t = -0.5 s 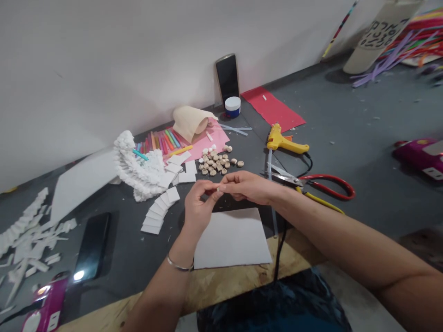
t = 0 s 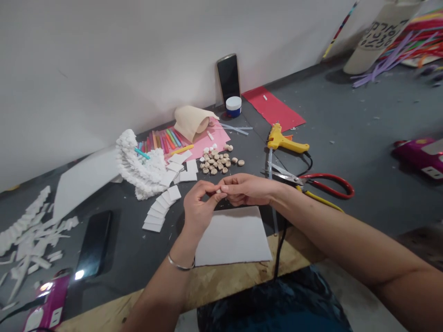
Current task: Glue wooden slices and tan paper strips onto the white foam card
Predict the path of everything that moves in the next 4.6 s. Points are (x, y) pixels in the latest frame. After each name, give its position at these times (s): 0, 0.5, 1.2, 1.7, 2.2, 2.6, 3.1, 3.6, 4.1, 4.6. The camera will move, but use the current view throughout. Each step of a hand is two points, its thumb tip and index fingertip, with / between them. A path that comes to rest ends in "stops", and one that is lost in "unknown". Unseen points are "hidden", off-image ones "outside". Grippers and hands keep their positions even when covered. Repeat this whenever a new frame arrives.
left hand: (225, 192)/(221, 192) (227, 193)/(225, 192) (227, 192)/(225, 187) (226, 190)/(223, 189) (230, 194)/(229, 194) (227, 192)/(224, 189) (222, 189)/(221, 188) (221, 187)/(220, 186) (219, 187)/(219, 185) (219, 188)/(214, 180)

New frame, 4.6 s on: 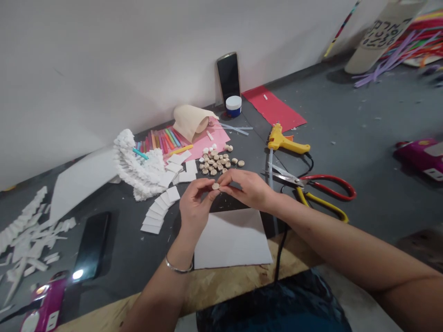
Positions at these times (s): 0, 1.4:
right hand: (221, 188)/(223, 190) (221, 185)/(219, 181)

